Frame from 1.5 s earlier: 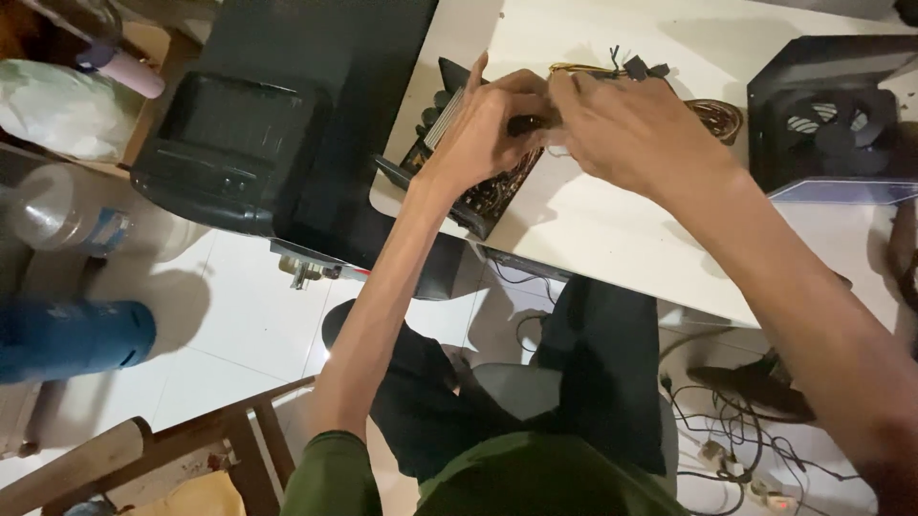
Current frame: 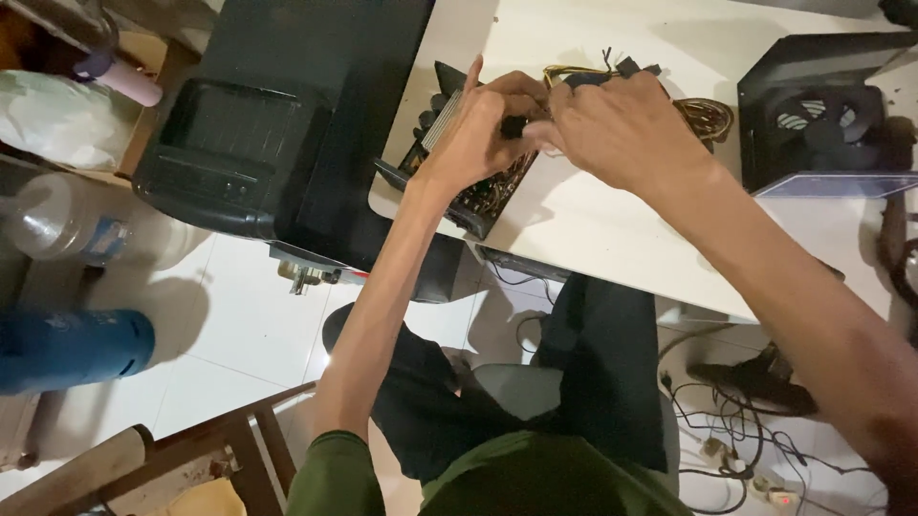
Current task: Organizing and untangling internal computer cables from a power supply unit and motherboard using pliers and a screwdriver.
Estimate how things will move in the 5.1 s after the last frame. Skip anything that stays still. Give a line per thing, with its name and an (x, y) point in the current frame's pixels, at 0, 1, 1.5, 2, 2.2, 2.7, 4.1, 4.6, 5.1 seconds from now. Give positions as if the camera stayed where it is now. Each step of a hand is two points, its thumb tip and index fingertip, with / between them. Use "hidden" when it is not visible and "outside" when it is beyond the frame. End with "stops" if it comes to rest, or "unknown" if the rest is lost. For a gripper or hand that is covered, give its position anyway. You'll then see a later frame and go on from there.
small screwdriver with red collar: hidden (583, 129) (601, 196) (581, 187) (579, 192) (580, 195) (625, 152) (602, 146) (577, 131)
left hand: (548, 156)/(547, 132) (557, 175)/(555, 127) (564, 161)/(562, 157) (553, 173)/(542, 168) (549, 170)/(541, 171) (542, 181)/(543, 171) (562, 170)/(559, 164) (550, 124)/(548, 121) (550, 158)/(547, 149)
right hand: (532, 128)/(581, 110) (591, 126)/(616, 122) (588, 190)/(578, 186) (562, 182)/(563, 170) (557, 180)/(557, 171) (632, 210)/(638, 198) (619, 160)/(623, 143) (593, 144)/(607, 133) (564, 145)/(575, 119)

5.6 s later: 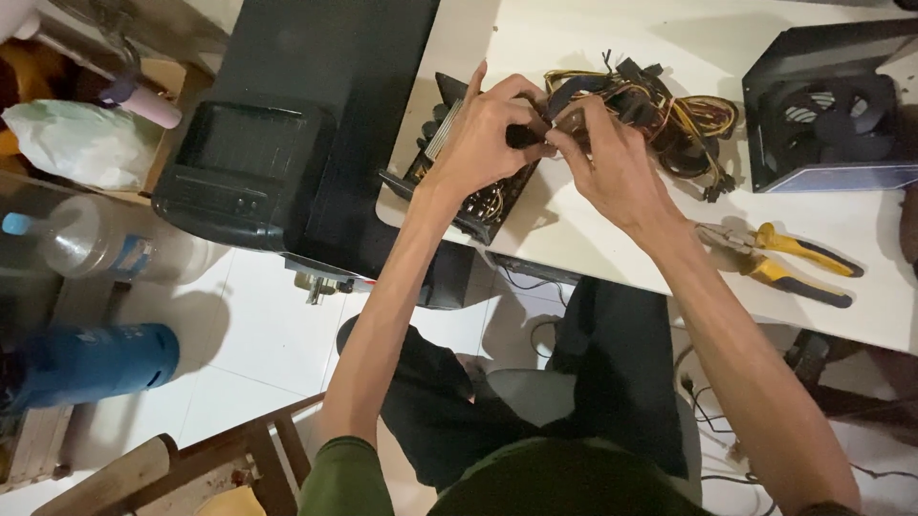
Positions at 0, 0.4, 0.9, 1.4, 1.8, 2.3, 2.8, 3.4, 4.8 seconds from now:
small screwdriver with red collar: (568, 125) (564, 125) (559, 124) (558, 122) (556, 120) (552, 119) (550, 120) hidden hidden
left hand: (547, 153)/(545, 143) (543, 151)/(545, 142) (542, 152)/(543, 141) (546, 152)/(540, 137) (553, 154)/(535, 134) (548, 146)/(550, 129) (549, 146)/(541, 135) (548, 148)/(528, 137) (513, 140)/(522, 112)
right hand: (556, 140)/(567, 117) (553, 141)/(564, 118) (543, 139)/(564, 124) (546, 132)/(530, 78) (535, 133)/(550, 115) (551, 137)/(536, 106) (536, 145)/(537, 102) (529, 137)/(546, 113) (554, 128)/(556, 115)

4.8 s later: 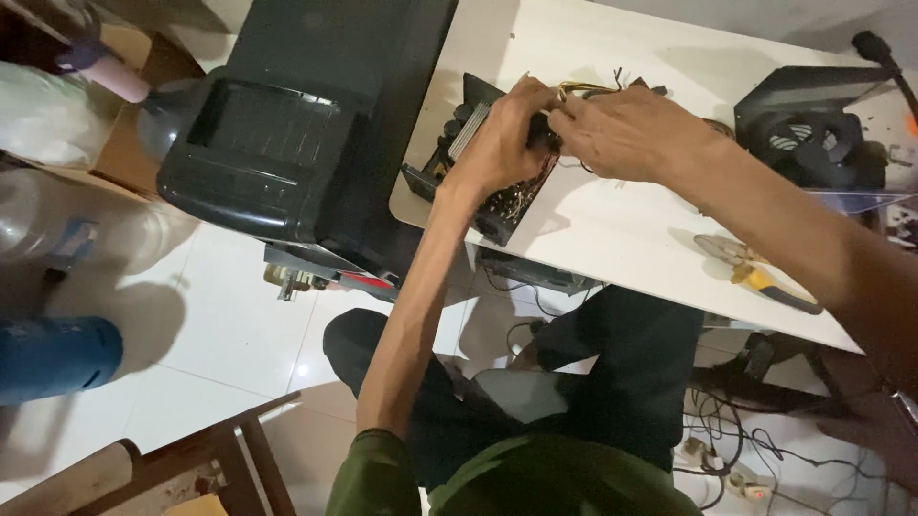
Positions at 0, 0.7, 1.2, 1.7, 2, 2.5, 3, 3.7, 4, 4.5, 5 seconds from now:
open power supply unit: (483, 161) (483, 161) (483, 161) (483, 161) (483, 161) (505, 177) (520, 167) (506, 164) (507, 169) (499, 158) (499, 158)
small screwdriver with red collar: hidden hidden hidden hidden (599, 148) (629, 261) (669, 284) (693, 288) (704, 289) (721, 292) (548, 237)
yellow-handled pliers: (752, 269) (752, 269) (752, 269) (752, 269) (752, 269) (752, 269) (752, 269) (761, 284) (789, 274) stops
left hand: (542, 140)/(557, 114) (547, 138)/(548, 134) (546, 136)/(544, 134) (549, 133)/(552, 135) (555, 160)/(546, 119) (545, 244)/(430, 189) (536, 239)/(458, 171) (501, 230)/(454, 149) (511, 243)/(446, 150) (474, 219)/(430, 173) (493, 261)/(490, 257)
right hand: (581, 134)/(584, 121) (576, 149)/(595, 149) (570, 152)/(587, 131) (578, 153)/(599, 143) (619, 163)/(626, 165) (628, 269)/(645, 265) (670, 295)/(679, 278) (788, 331)/(806, 284) (821, 313)/(828, 275) (735, 321)/(722, 272) (542, 235)/(560, 211)

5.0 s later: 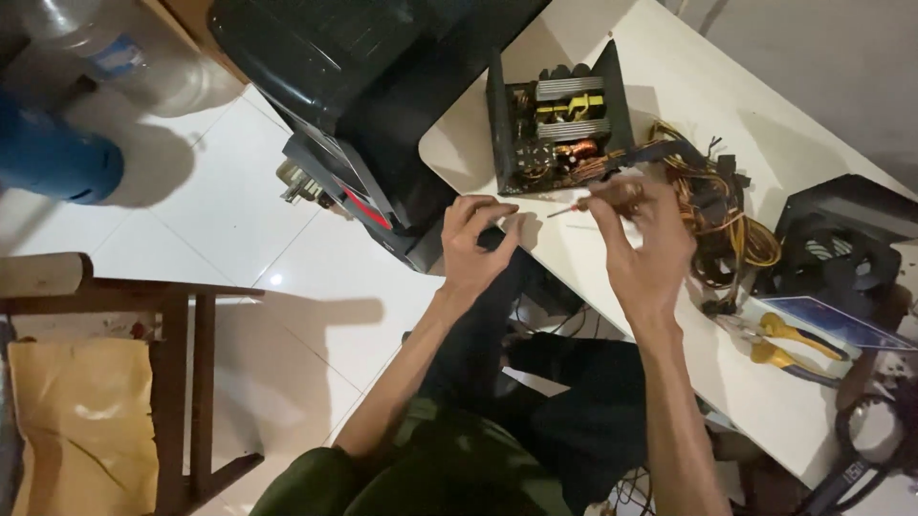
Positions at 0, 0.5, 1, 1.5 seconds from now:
small screwdriver with red collar: (590, 204) (542, 160) (531, 161) (544, 150)
left hand: (518, 215)/(519, 210) (512, 200)/(508, 199) (505, 201)/(505, 199) (506, 187)/(503, 154)
right hand: (585, 199)/(612, 182) (530, 162)/(547, 120) (526, 164)/(532, 123) (545, 151)/(540, 107)

